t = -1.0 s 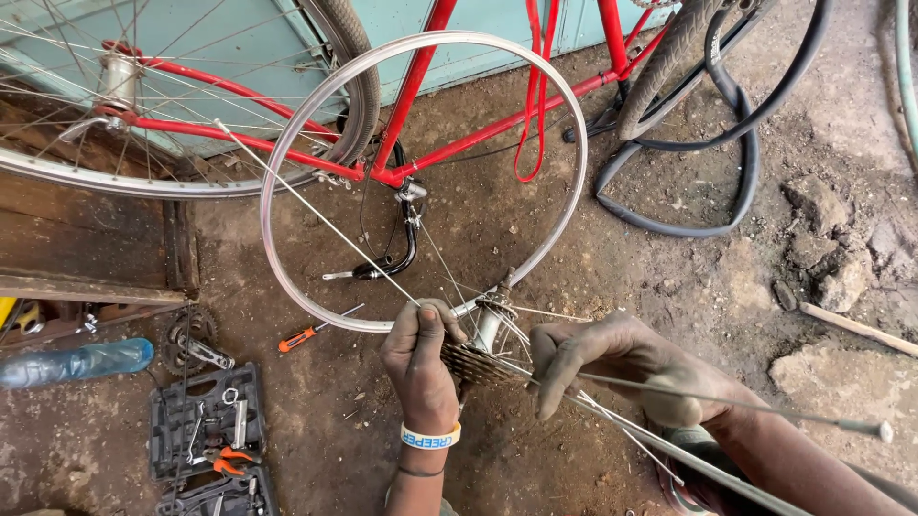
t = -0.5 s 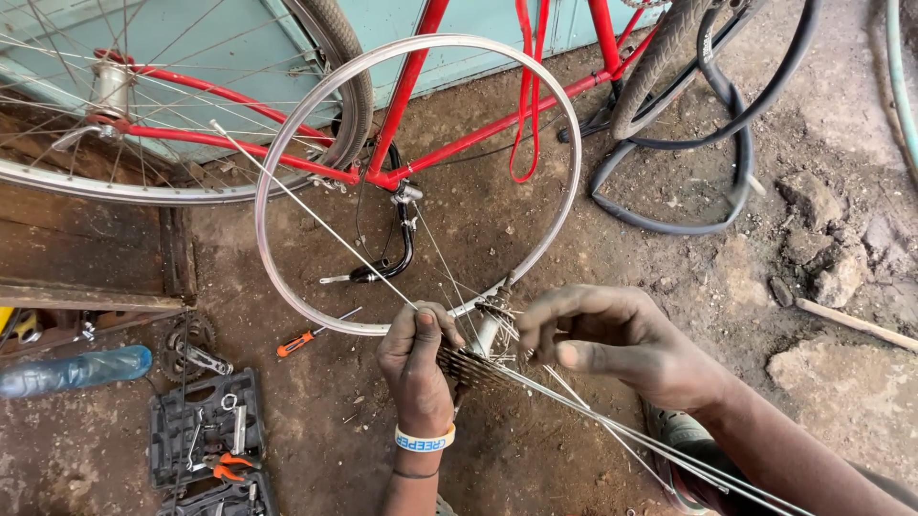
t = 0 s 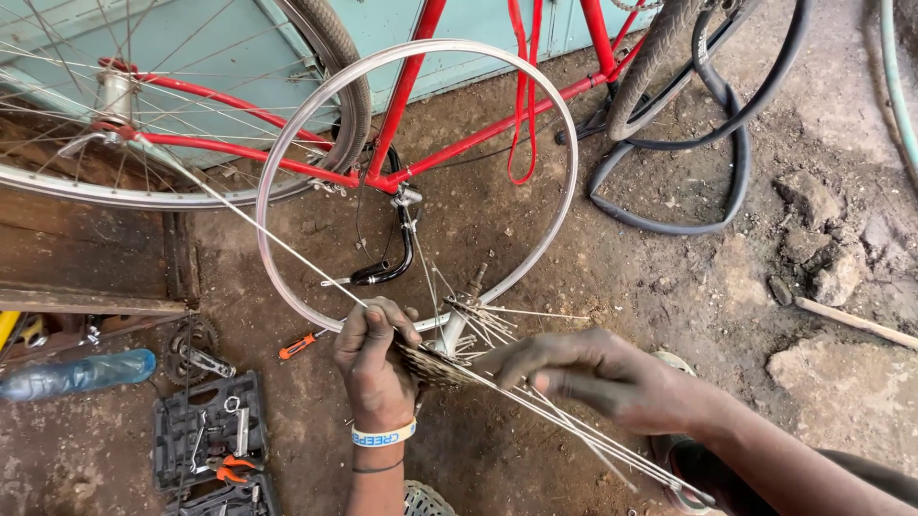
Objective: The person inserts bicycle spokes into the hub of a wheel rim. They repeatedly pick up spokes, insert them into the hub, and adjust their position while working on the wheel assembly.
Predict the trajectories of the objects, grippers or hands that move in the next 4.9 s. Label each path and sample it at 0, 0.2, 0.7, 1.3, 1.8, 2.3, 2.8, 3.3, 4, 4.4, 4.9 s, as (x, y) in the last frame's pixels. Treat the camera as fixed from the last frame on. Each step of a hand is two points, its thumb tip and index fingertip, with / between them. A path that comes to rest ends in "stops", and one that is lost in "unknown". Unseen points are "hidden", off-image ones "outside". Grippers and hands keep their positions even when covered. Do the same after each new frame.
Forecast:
wheel hub with sprocket cassette and spokes: (445, 348) (464, 358) (503, 370) (513, 386) (519, 397) (535, 353) (530, 351) (490, 330) (500, 346) stops
pair of loose metal spokes: (255, 224) (295, 212) (468, 225) (487, 218) (548, 253) (614, 260) (646, 309) (768, 362) (745, 403) (745, 407) (735, 404)
left hand: (376, 308)/(402, 332) (410, 319)/(428, 332) (494, 327)/(502, 314) (511, 342)/(499, 341) (532, 359)/(512, 351) (572, 401)/(527, 328) (576, 386)/(499, 331) (541, 369)/(454, 333) (535, 383)/(466, 347) (545, 386)/(470, 346) (542, 387)/(469, 345)
right hand: (531, 383)/(500, 395) (536, 342)/(504, 354) (520, 338)/(507, 353) (507, 339)/(505, 324) (516, 341)/(529, 358) (559, 329)/(562, 327) (580, 333)/(568, 335) (633, 341)/(603, 340) (624, 346)/(591, 349) (612, 348)/(595, 348) (652, 349)/(605, 349)

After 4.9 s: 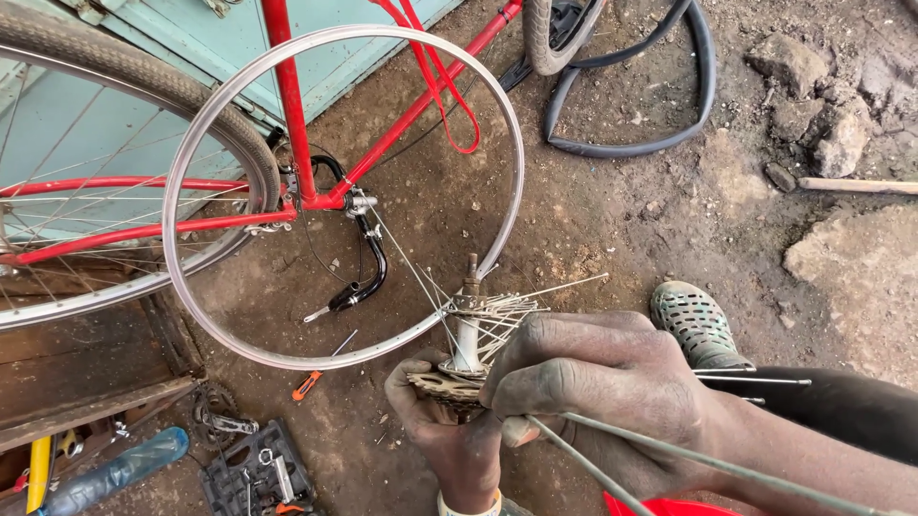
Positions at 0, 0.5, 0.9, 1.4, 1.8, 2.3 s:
wheel hub with sprocket cassette and spokes: (465, 364) (483, 365) (452, 417) (417, 445) (411, 412) (432, 400)
pair of loose metal spokes: (660, 464) (536, 338) (451, 376) (336, 329) (236, 353) (256, 350)
left hand: (515, 395)/(427, 372) (527, 399)/(466, 359) (456, 409)/(463, 387) (380, 397)/(418, 377) (324, 370)/(355, 368) (340, 365)/(372, 363)
right hand: (535, 421)/(504, 408) (495, 375)/(500, 388) (417, 427)/(459, 430) (423, 344)/(428, 353) (444, 404)/(478, 413) (448, 378)/(456, 392)

